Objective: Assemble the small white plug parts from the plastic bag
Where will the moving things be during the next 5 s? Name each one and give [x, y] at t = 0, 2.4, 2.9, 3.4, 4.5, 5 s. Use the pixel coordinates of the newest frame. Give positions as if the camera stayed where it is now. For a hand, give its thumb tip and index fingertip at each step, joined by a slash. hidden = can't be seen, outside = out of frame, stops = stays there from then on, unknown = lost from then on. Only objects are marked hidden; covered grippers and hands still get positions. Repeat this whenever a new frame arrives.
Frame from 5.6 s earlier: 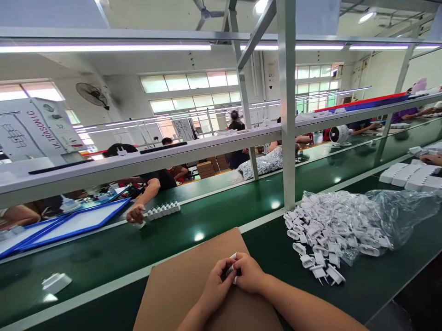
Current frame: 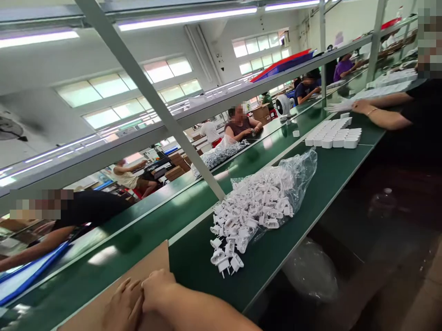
right hand: [141, 311]/[145, 296] [151, 297]/[154, 282] [158, 281]/[159, 281] [149, 276]/[152, 284] [153, 288]/[157, 292] [152, 289]/[157, 293]

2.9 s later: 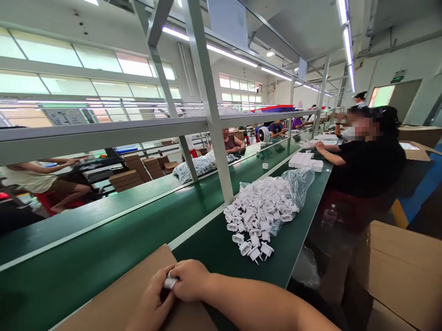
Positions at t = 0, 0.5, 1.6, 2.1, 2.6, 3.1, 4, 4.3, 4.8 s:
left hand: [173, 284]/[176, 267] [167, 288]/[173, 268] [174, 294]/[181, 279] [173, 295]/[179, 284] stops
right hand: [170, 287]/[168, 288] [164, 278]/[169, 288] [172, 291]/[183, 292] [171, 293]/[183, 293] [171, 293]/[181, 296] [171, 293]/[179, 297] stops

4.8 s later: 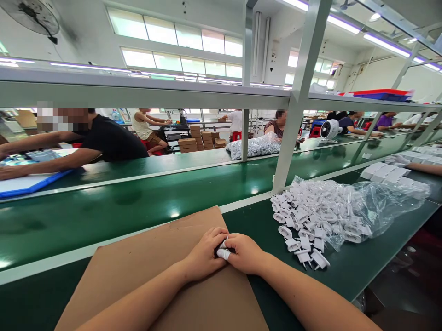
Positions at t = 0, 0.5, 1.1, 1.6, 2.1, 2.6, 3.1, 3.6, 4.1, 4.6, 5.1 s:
white charger housing: [293, 172] [293, 172] [293, 172] [293, 172] [293, 172] [293, 172] [293, 172] [222, 195] [206, 242] [195, 262] [197, 259]
white two-pin plug cap: hidden hidden hidden hidden hidden hidden [236, 232] [227, 246] [235, 224] [226, 235] [217, 239]
left hand: [224, 255]/[231, 247] [225, 254]/[231, 248] [226, 255]/[231, 248] [227, 254]/[232, 247] [229, 255]/[232, 245] [231, 255]/[234, 235] [217, 223]/[213, 214] [224, 198]/[223, 186] [219, 233]/[213, 223] [219, 263]/[216, 250] [217, 261]/[215, 254]
right hand: [222, 254]/[226, 258] [223, 254]/[225, 258] [222, 254]/[224, 258] [223, 252]/[225, 256] [259, 211]/[265, 197] [271, 211]/[265, 210] [239, 230]/[230, 229] [226, 257]/[224, 247] [234, 217]/[231, 214] [221, 240]/[227, 221] [218, 239]/[218, 231]

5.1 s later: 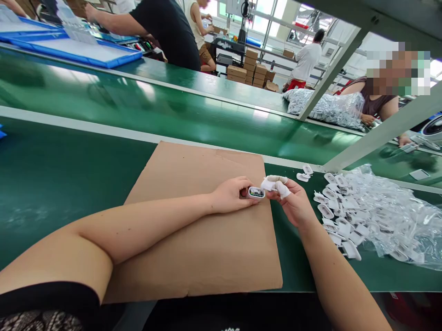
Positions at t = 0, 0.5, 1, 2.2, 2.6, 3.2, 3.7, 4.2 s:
white charger housing: [256, 193] [254, 193] [251, 193] [257, 195] [262, 194] [267, 194] [230, 131] [227, 133]
white two-pin plug cap: [268, 185] [258, 190] [254, 190] [259, 192] [262, 188] [268, 184] [231, 126] [226, 126]
white two-pin plug cap: [303, 177] [303, 177] [303, 177] [303, 177] [303, 177] hidden hidden [285, 177]
left hand: [258, 202]/[256, 195] [259, 202]/[253, 195] [257, 201]/[254, 195] [259, 202]/[254, 196] [260, 199]/[259, 188] [263, 190]/[258, 183] [232, 136]/[225, 130] [262, 161]/[261, 147]
right hand: [272, 186]/[269, 179] [263, 189]/[260, 183] [260, 189]/[257, 187] [260, 190]/[258, 189] [284, 177]/[276, 172] [293, 182]/[299, 173] [302, 187]/[295, 178] [290, 178]/[293, 169]

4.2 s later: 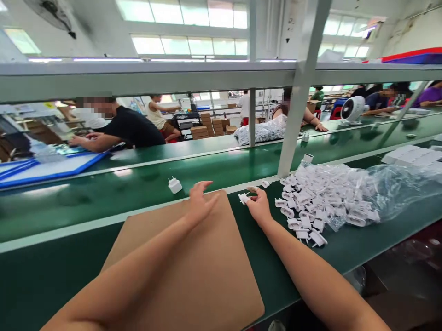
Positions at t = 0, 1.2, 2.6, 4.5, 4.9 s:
white two-pin plug cap: [244, 198] [232, 204] [231, 206] [235, 200] [248, 187]
white charger housing: [307, 159] [307, 159] [307, 159] [307, 159] [238, 174]
left hand: [215, 194]/[211, 184] [228, 205]/[231, 207] [227, 206]/[228, 206] [226, 194]/[223, 190] [245, 177]/[233, 173]
right hand: [243, 197]/[245, 189] [231, 208]/[232, 200] [228, 207]/[230, 205] [240, 203]/[237, 202] [248, 188]/[250, 185]

